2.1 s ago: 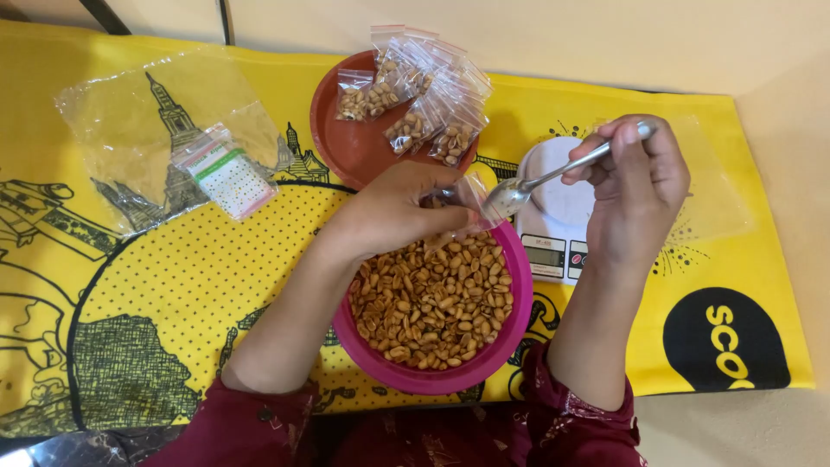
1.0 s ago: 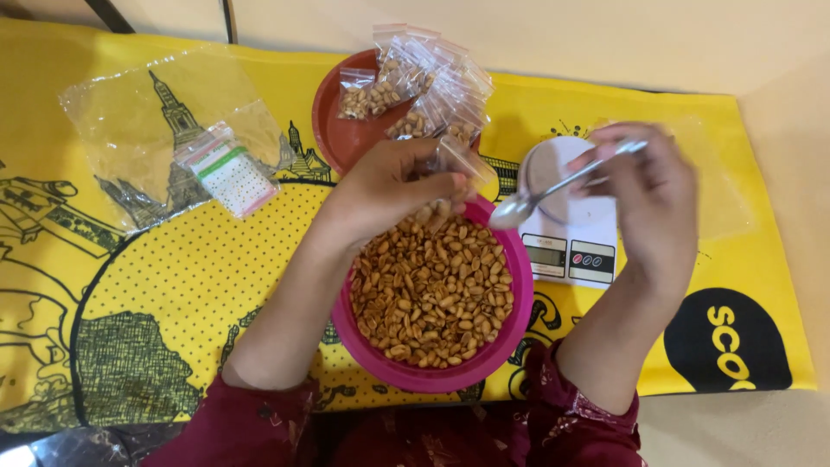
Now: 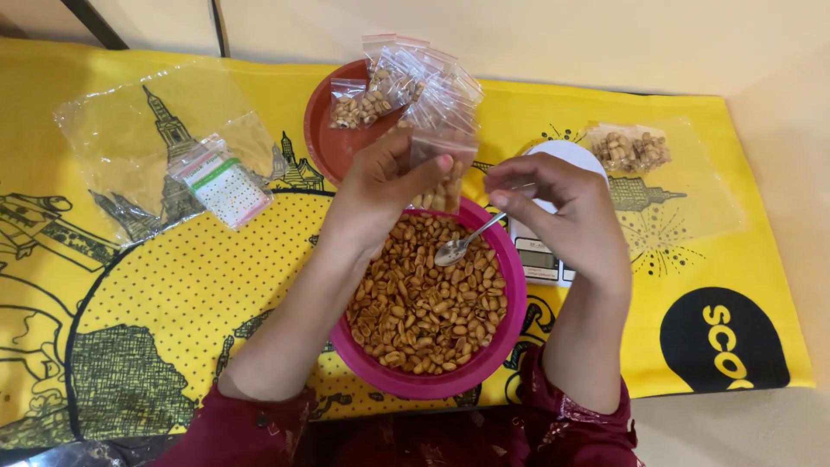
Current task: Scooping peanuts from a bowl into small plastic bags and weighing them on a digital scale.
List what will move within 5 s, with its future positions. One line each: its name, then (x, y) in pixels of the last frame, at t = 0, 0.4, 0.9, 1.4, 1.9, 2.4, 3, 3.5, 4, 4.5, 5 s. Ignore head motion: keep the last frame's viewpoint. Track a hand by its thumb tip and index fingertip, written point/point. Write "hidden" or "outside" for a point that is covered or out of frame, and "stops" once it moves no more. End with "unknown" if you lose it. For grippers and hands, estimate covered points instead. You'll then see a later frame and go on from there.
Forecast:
small zip bag of peanuts: (440, 174) (473, 180) (478, 176) (491, 179) (500, 191) (493, 195) (496, 198) (552, 198) (571, 176) (567, 192) (567, 192)
left hand: (458, 161)/(459, 142) (490, 183)/(489, 173) (481, 207)/(468, 161) (474, 201)/(467, 154) (488, 219)/(486, 172) (480, 206)/(484, 182) (483, 208)/(485, 182) (477, 210)/(475, 172) (456, 192)/(457, 162) (458, 193)/(463, 165) (460, 188)/(464, 192)
right hand: (492, 198)/(489, 172) (488, 181)/(502, 159) (479, 197)/(502, 154) (490, 193)/(505, 164) (498, 188)/(507, 169) (496, 184)/(504, 170) (491, 192)/(503, 165) (570, 185)/(578, 158) (577, 185)/(575, 182) (625, 202)/(616, 191) (636, 193)/(630, 192)

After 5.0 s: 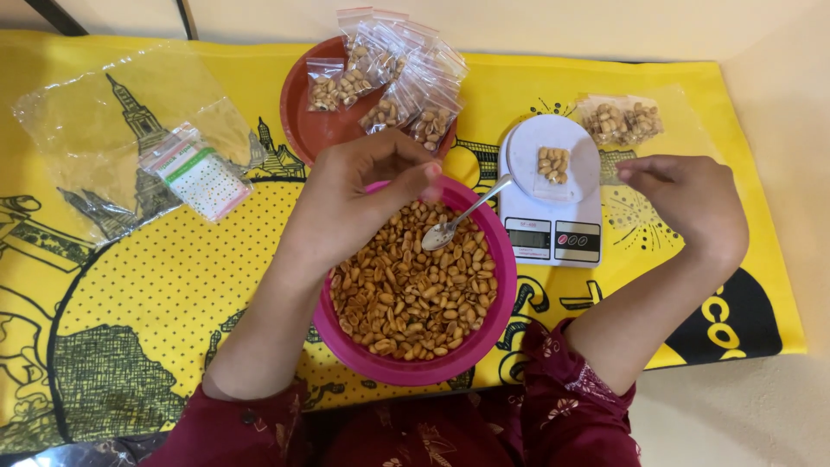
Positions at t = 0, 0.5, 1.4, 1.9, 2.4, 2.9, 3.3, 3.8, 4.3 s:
metal spoon: (466, 214) (466, 214) (466, 214) (466, 214) (466, 214) (466, 214) (466, 214) (466, 214) (505, 151)
small zip bag of peanuts: (552, 170) (552, 170) (552, 170) (551, 164) (552, 166) (548, 161) (447, 180) (424, 162) (421, 159)
left hand: (438, 172)/(443, 176) (395, 146)/(430, 133) (411, 156)/(426, 133) (419, 160)/(434, 138) (421, 161)/(437, 138) (439, 175)/(444, 142) (476, 204)/(481, 160) (433, 164)/(437, 127) (433, 160)/(438, 152)
right hand: (626, 168)/(620, 168) (729, 130)/(751, 71) (676, 172)/(809, 113) (538, 186)/(581, 166) (541, 192)/(579, 164) (567, 142)/(573, 124) (520, 178)/(517, 149) (482, 207)/(490, 187) (543, 125)/(555, 129)

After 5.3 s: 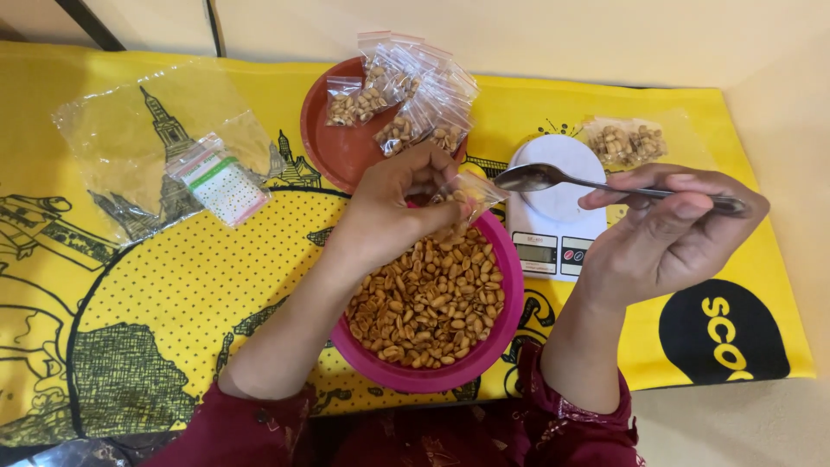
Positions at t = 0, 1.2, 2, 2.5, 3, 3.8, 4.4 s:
metal spoon: (617, 189) (621, 188) (579, 204) (578, 196) (599, 176) (491, 220) (469, 239)
small zip bag of peanuts: (468, 198) (467, 191) (463, 199) (470, 211) (470, 216) (461, 177) (465, 187)
left hand: (456, 210)/(448, 192) (462, 197)/(457, 179) (463, 203)/(454, 190) (479, 213)/(456, 198) (480, 219)/(463, 198) (459, 187)/(462, 166) (458, 178)/(466, 176)
right hand: (698, 202)/(687, 187) (710, 193)/(697, 183) (642, 214)/(640, 201) (648, 183)/(641, 184) (677, 143)/(658, 153) (508, 206)/(500, 200) (505, 181)/(501, 183)

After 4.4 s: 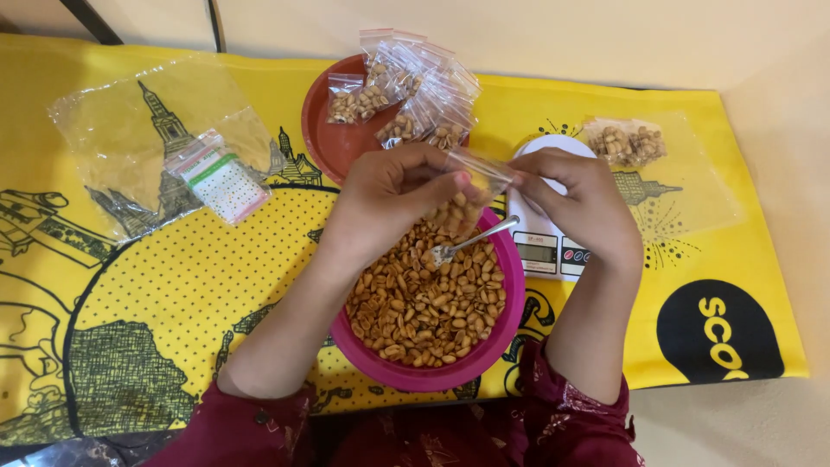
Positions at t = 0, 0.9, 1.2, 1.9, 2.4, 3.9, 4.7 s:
small zip bag of peanuts: (471, 189) (484, 191) (478, 195) (490, 209) (577, 170) (559, 185) (560, 180)
left hand: (465, 181)/(472, 178) (480, 205)/(483, 176) (471, 207)/(483, 181) (481, 216)/(490, 182) (463, 198)/(470, 166) (428, 145)/(435, 173) (436, 174)/(437, 157)
right hand: (510, 183)/(505, 185) (486, 204)/(497, 168) (494, 192)/(499, 177) (493, 209)/(502, 188) (590, 175)/(584, 174) (628, 203)/(620, 193) (534, 197)/(605, 152)

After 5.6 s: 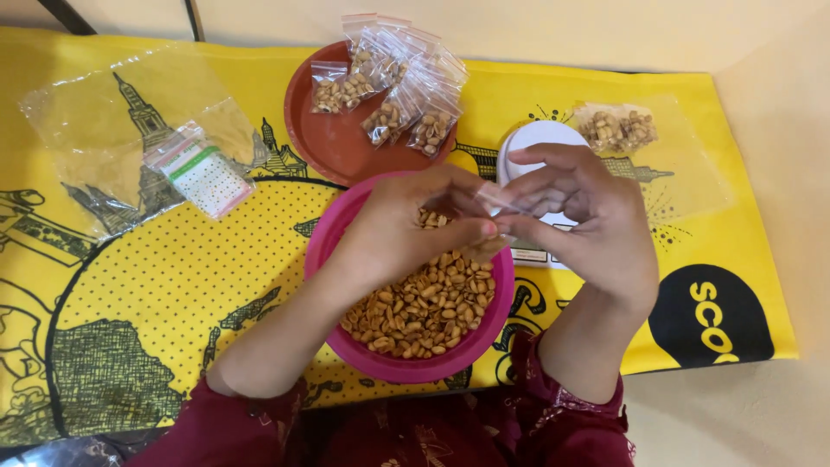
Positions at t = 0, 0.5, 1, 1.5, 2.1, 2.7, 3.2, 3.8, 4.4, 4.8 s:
small zip bag of peanuts: (494, 221) (468, 180) (463, 176) (462, 168) (454, 173) (451, 170) (437, 181) (438, 200) (464, 201) (497, 198)
left hand: (492, 231)/(495, 196) (452, 179)/(452, 161) (447, 171)/(451, 154) (451, 167)/(445, 151) (454, 174)/(423, 102) (443, 170)/(407, 96) (455, 179)/(410, 91) (458, 190)/(408, 97) (445, 183)/(386, 84) (486, 224)/(464, 120)
right hand: (501, 224)/(517, 160) (456, 185)/(459, 166) (473, 171)/(472, 155) (477, 172)/(473, 157) (471, 181)/(475, 167) (477, 176)/(463, 159) (470, 182)/(464, 167) (483, 187)/(475, 187) (511, 177)/(508, 178) (539, 175)/(546, 169)

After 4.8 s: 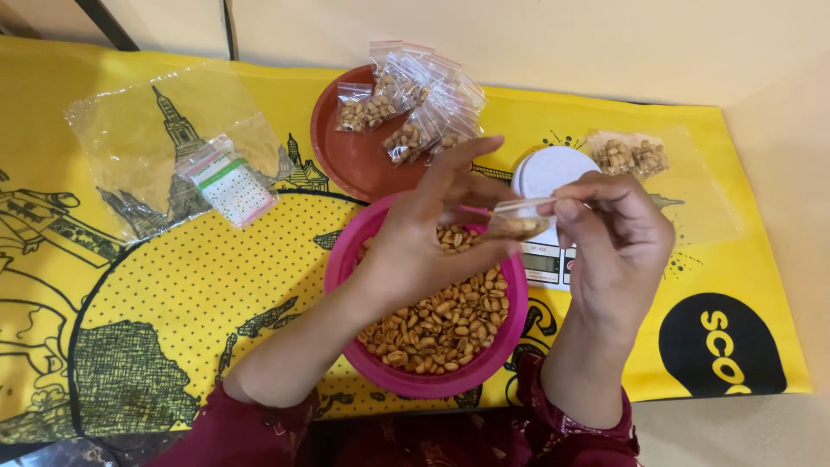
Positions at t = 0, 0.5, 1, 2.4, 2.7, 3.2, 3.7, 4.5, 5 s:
small zip bag of peanuts: (520, 219) (497, 179) (500, 179) (491, 170) (493, 168) (498, 169) (753, 115) (637, 147) (633, 153)
left hand: (511, 243)/(493, 145) (499, 223)/(475, 163) (493, 220)/(484, 183) (483, 209)/(475, 162) (483, 204)/(476, 168) (484, 210)/(485, 165) (448, 176)/(447, 125) (416, 146)/(416, 106) (422, 149)/(425, 109)
right hand: (560, 199)/(567, 194) (507, 217)/(521, 186) (503, 206)/(511, 188) (498, 200)/(508, 171) (489, 206)/(495, 167) (493, 202)/(498, 180) (760, 120)/(772, 116) (633, 143)/(636, 142) (637, 146)/(637, 147)

